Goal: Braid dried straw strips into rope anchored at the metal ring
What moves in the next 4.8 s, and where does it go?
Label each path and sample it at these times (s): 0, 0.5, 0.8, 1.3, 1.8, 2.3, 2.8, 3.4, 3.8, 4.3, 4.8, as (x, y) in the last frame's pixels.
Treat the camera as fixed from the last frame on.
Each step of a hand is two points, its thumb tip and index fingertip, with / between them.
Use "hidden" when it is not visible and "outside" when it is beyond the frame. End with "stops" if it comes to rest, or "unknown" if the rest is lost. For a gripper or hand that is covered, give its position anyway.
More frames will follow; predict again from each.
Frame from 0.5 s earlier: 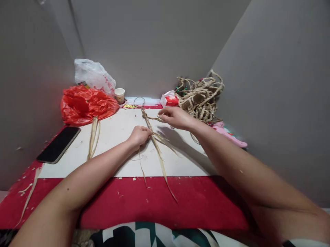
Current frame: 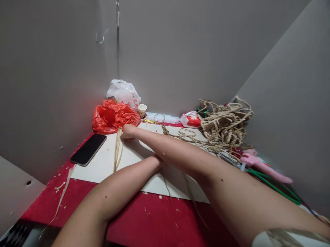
braided straw rope with loose ends: (175, 143) (174, 142) (173, 142) (178, 141) (179, 141) (179, 140) (181, 141) stops
short dried straw strip: (121, 150) (142, 133) (210, 158) (201, 189) (198, 188) (206, 191) (203, 190) (204, 181) (201, 182) (198, 180) hidden
right hand: (123, 139)/(125, 140) (141, 113)/(141, 112) (187, 120)/(189, 122) (182, 149)/(185, 152) (183, 149)/(187, 150) (184, 146)/(180, 149) (183, 147)/(182, 147) (180, 148)/(183, 145) (180, 149)/(183, 150) (180, 149)/(186, 151) (183, 151)/(189, 151)

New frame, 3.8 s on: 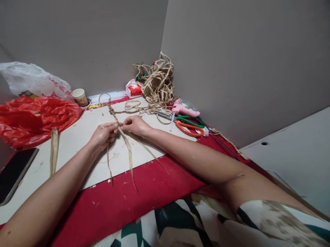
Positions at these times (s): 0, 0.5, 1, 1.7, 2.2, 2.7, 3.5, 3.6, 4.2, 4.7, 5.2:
left hand: (121, 127)/(122, 126) (122, 126)/(121, 127) (121, 125)/(118, 129) (121, 126)/(120, 128) (120, 126)/(121, 129) (120, 128)/(117, 131) (119, 127)/(117, 128) (119, 126)/(117, 127) (118, 131)/(123, 129) (119, 131)/(121, 129) (120, 130)/(120, 135)
right hand: (121, 129)/(124, 129) (120, 130)/(126, 129) (123, 130)/(125, 129) (123, 128)/(127, 131) (121, 128)/(122, 132) (117, 132)/(118, 135) (114, 126)/(122, 133) (115, 126)/(122, 131) (119, 129)/(121, 131) (118, 131)/(122, 131) (120, 132)/(121, 134)

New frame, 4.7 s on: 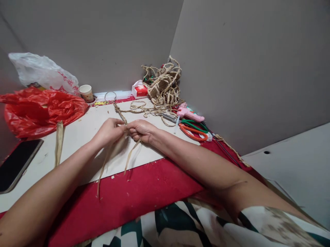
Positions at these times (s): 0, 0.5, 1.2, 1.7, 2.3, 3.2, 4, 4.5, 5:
left hand: (125, 128)/(127, 127) (126, 127)/(126, 132) (125, 129)/(124, 134) (127, 129)/(121, 132) (128, 128)/(126, 132) (128, 140)/(129, 139) (126, 128)/(127, 133) (126, 131)/(124, 136) (128, 131)/(121, 135)
right hand: (124, 129)/(128, 129) (126, 130)/(127, 132) (129, 129)/(131, 134) (125, 138)/(126, 141) (123, 126)/(128, 134) (124, 132)/(133, 132) (127, 130)/(128, 133) (131, 131)/(133, 137) unknown

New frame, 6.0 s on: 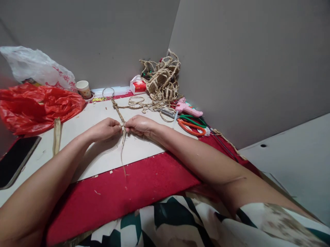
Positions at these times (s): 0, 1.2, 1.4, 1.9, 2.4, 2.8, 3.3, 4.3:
left hand: (124, 130)/(120, 135) (127, 126)/(125, 132) (126, 127)/(125, 134) (126, 129)/(124, 134) (127, 129)/(126, 132) (128, 130)/(127, 133) (127, 131)/(125, 139) (129, 127)/(129, 135)
right hand: (125, 126)/(127, 131) (124, 129)/(125, 131) (127, 131)/(127, 134) (130, 130)/(129, 137) (128, 135)/(136, 142) (122, 127)/(130, 135) (127, 129)/(130, 132) (128, 131)/(129, 134)

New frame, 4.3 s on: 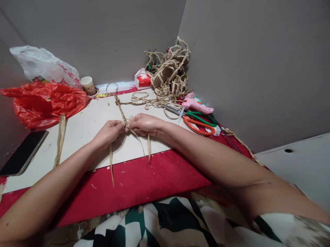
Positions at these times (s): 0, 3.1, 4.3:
braided straw rope with loose ends: (125, 119) hidden (117, 122)
wide dried straw strip: (61, 138) (158, 181) (132, 181)
right hand: (127, 128)/(127, 131) (109, 138)/(116, 133) (122, 141)/(126, 145)

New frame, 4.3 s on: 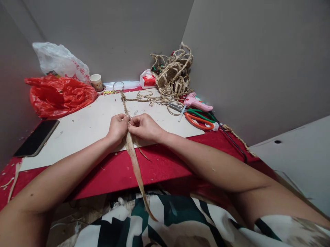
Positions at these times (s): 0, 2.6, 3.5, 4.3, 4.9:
wide dried straw strip: (136, 168) (75, 142) stops
thin dried straw strip: hidden (144, 134) (144, 147) (160, 153) (134, 153)
right hand: (130, 129)/(134, 133) (113, 106)/(107, 108) (132, 130)/(136, 137) (130, 127)/(130, 132) (131, 119)/(135, 124)

